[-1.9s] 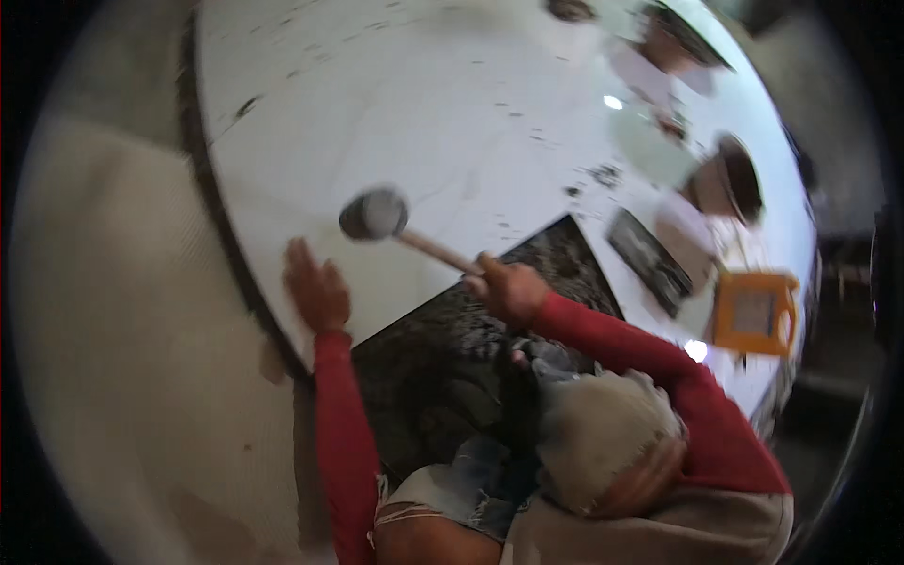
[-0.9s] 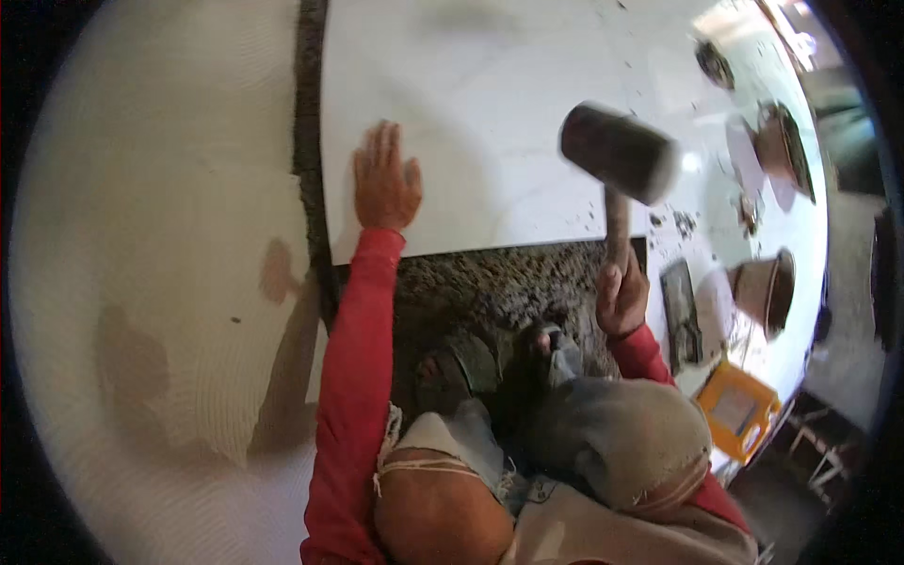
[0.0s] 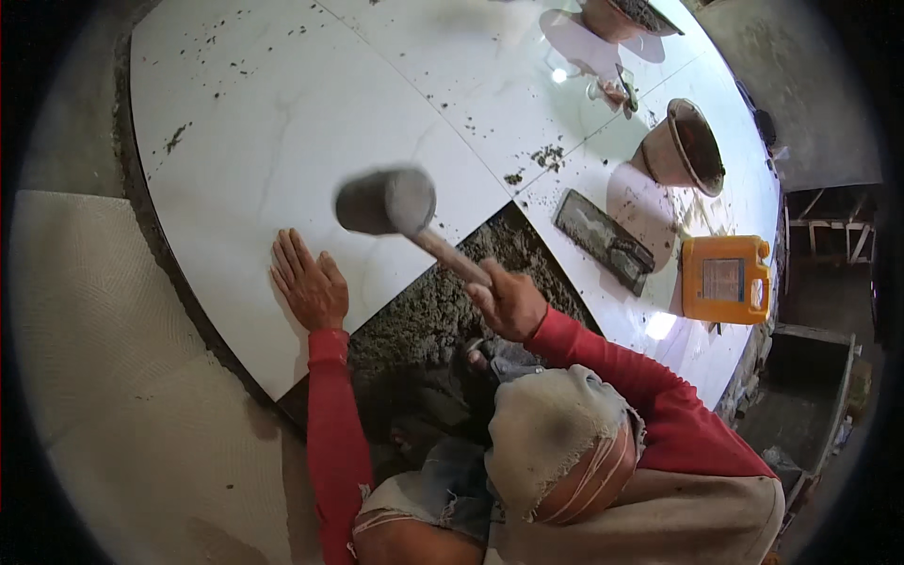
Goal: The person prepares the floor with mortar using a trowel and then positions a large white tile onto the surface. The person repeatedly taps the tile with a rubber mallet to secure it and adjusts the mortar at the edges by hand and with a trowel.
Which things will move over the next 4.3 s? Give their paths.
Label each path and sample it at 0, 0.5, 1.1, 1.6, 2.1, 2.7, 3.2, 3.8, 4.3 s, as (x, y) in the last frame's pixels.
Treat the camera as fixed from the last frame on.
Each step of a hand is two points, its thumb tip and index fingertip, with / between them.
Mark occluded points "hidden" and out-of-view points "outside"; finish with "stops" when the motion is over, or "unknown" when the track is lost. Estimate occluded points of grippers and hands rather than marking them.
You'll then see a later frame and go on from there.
rubber mallet with wooden handle: (407, 222) (424, 259) (420, 267) (434, 254) (397, 231) (374, 202) (471, 214) (558, 278) (630, 311)
left hand: (320, 249)/(290, 224) (327, 249)/(298, 225) (324, 251)/(296, 228) (326, 253)/(298, 226) (319, 250)/(290, 227) (306, 237)/(281, 213) (308, 238)/(287, 212) (464, 226)/(476, 182) (428, 262)/(430, 242)
right hand: (470, 291)/(478, 275) (489, 303)/(499, 289) (487, 310)/(496, 295) (475, 308)/(486, 293) (466, 301)/(476, 280) (423, 257)/(433, 254) (473, 262)/(477, 254) (563, 321)/(563, 331) (647, 312)/(650, 312)

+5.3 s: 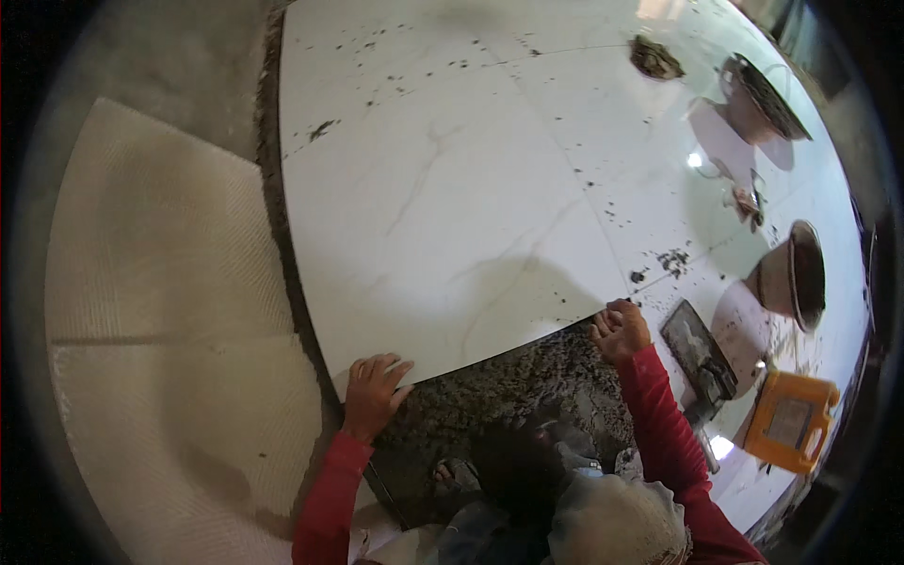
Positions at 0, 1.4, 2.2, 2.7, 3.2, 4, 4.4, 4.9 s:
large white marbled tile: (445, 226) (444, 242) (431, 177) (379, 176) (324, 181) (467, 136) (462, 147) (472, 137)
rectangular mortar trowel: (699, 353) (698, 357) (591, 251) (500, 181) (478, 357) (583, 229) (570, 268) (582, 279)
left hand: (408, 385)/(408, 363) (346, 364)/(349, 339) (281, 292)/(260, 266) (274, 286)/(204, 265) (241, 295)/(236, 283) (287, 290)/(236, 264) (292, 288)/(247, 266) (278, 290)/(233, 267)
right hand: (610, 301)/(604, 303) (706, 375)/(722, 361) (511, 162)/(512, 137) (513, 207)/(507, 174) (498, 367)/(483, 336) (565, 270)/(587, 240) (552, 305)/(579, 275) (568, 326)/(583, 291)

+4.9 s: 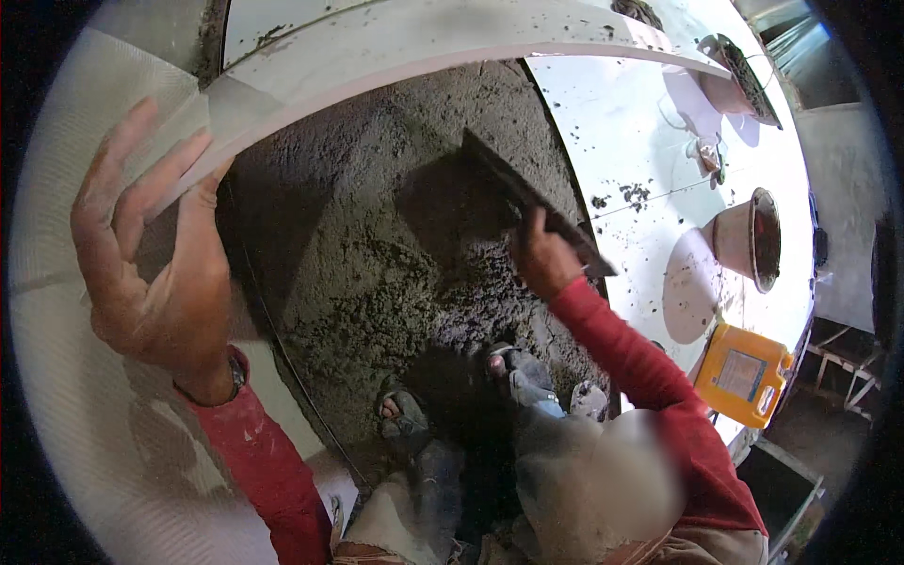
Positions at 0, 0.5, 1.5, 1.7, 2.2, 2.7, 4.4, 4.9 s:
large white marbled tile: (438, 38) (452, 41) (387, 64) (370, 68) (370, 70) (400, 80) (423, 140) (420, 124)
rectangular mortar trowel: (537, 201) (550, 156) (445, 225) (425, 173) (468, 106) (378, 264) (580, 322) (589, 367)
left hand: (200, 165)/(146, 118) (210, 168)/(155, 113) (230, 173)/(165, 127) (218, 178)/(147, 134) (233, 150)/(169, 126) (242, 193)/(177, 152) (328, 292)/(342, 268) (363, 299)/(384, 271)
right hand: (520, 247)/(538, 212) (531, 187)/(551, 158) (443, 262)/(440, 228) (428, 209)/(430, 172) (417, 124)/(419, 88) (380, 282)/(366, 257) (576, 348)/(585, 327) (592, 393)/(602, 378)

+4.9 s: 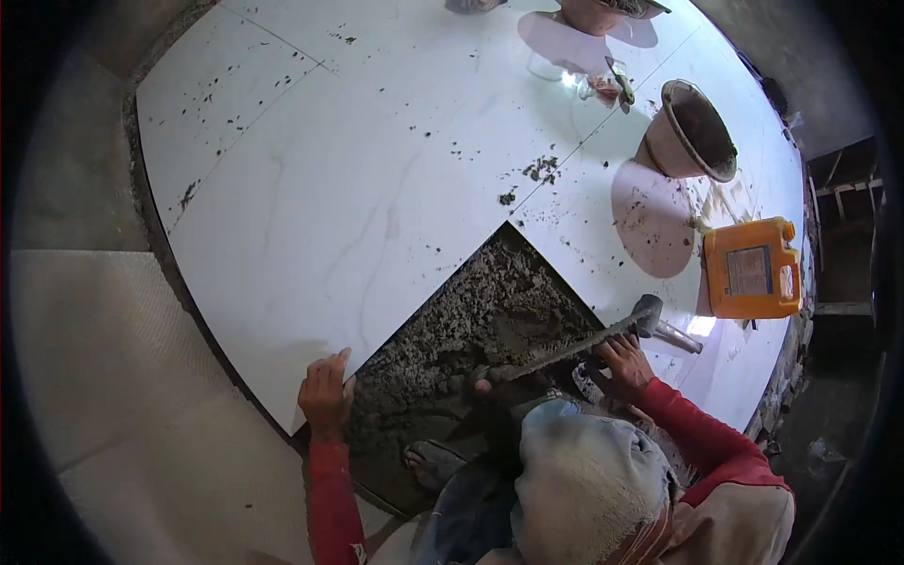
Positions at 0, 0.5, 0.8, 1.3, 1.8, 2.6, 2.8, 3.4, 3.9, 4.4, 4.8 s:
large white marbled tile: (325, 219) (322, 235) (296, 253) (313, 258) (319, 232) (313, 267) (325, 250) (320, 260) (309, 313) (306, 334) (303, 326)
rectangular mortar trowel: (572, 350) (554, 322) (554, 322) (554, 322) (554, 322) (541, 299) (523, 269) (525, 308) (495, 335) (433, 350) (388, 360)
left hand: (347, 380)/(346, 353) (278, 380)/(261, 374) (281, 422)/(274, 424) (286, 415)/(282, 417) (294, 421)/(272, 417) (315, 418)/(303, 384) (306, 391)/(281, 377) (286, 423)/(292, 425) (270, 449)/(273, 450) (219, 458)/(233, 458) (218, 455)/(233, 457)
right hand: (594, 371)/(597, 352) (654, 312)/(660, 297) (480, 265)/(471, 241) (485, 247)/(458, 223) (469, 303)/(463, 291) (571, 320)/(573, 301) (554, 303)/(555, 291) (555, 340)/(554, 321) (514, 344)/(506, 336) (374, 303)/(358, 287) (414, 373)/(410, 356)

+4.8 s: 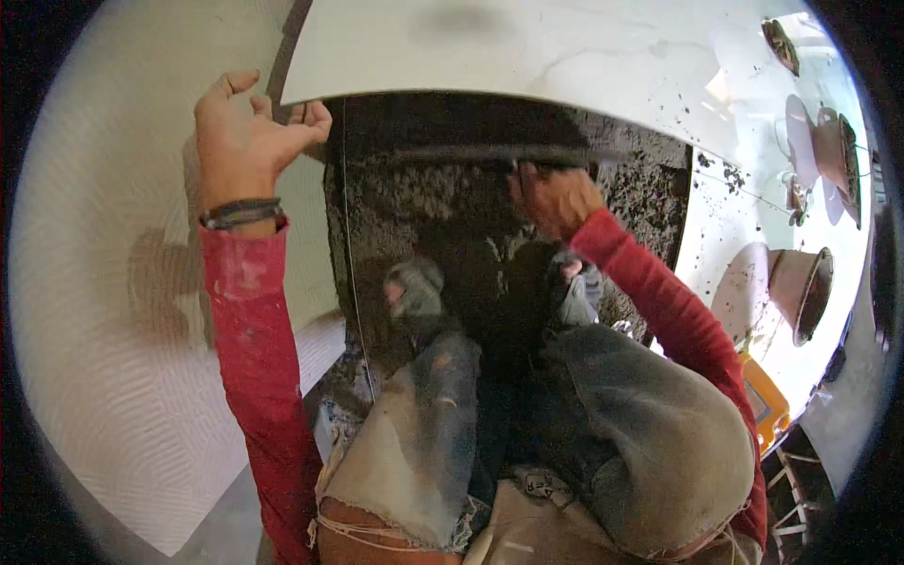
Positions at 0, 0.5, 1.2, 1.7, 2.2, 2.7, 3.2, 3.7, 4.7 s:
rubber mallet with wooden handle: (687, 350) (687, 350) (687, 350) (687, 350) (687, 350) (687, 350) (687, 350) (687, 350) (728, 258)
large white marbled tile: (508, 45) (479, 45) (502, 25) (515, 15) (542, 7) (548, 26) (536, 27) (532, 21) (531, 14)
rectangular mortar trowel: (501, 157) (484, 145) (494, 145) (590, 142) (584, 158) (577, 148) (579, 266) (590, 284) (590, 284)
left hand: (252, 77)/(261, 97) (252, 103)/(266, 119) (259, 87)/(270, 104) (269, 84)/(279, 105) (287, 86)/(299, 110) (275, 82)/(278, 110) (275, 94)/(284, 119) (303, 103)/(304, 119) (517, 66)/(503, 16)
right hand: (517, 190)/(525, 173) (502, 190)/(508, 173) (510, 164)/(519, 156) (552, 156)/(568, 154) (575, 178)/(589, 175) (564, 148)/(565, 130) (577, 280)/(583, 265) (641, 320)/(650, 314) (698, 297)/(701, 288)

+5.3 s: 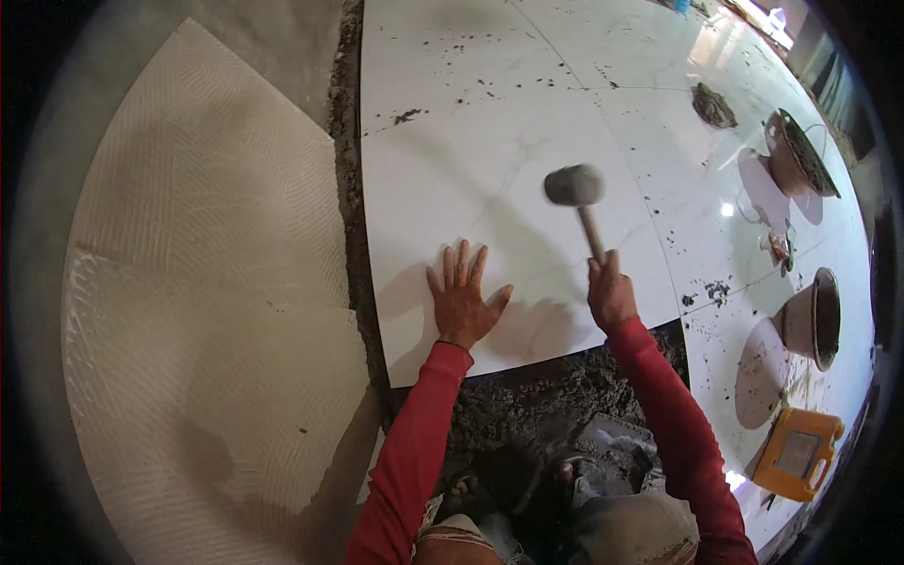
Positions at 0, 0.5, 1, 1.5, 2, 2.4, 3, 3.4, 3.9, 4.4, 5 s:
rubber mallet with wooden handle: (581, 205) (550, 124) (500, 109) (455, 111) (511, 104) (551, 77) (566, 110) (614, 69) (625, 76) (631, 94) (700, 119)
right hand: (589, 262)/(602, 264) (565, 191)/(579, 195) (521, 166)/(535, 174) (486, 163)/(504, 169) (533, 157)/(546, 163) (551, 138)/(562, 148) (572, 144)/(584, 152) (600, 152)/(613, 154) (631, 157)/(641, 162) (638, 158)/(639, 162) (677, 161)/(672, 172)

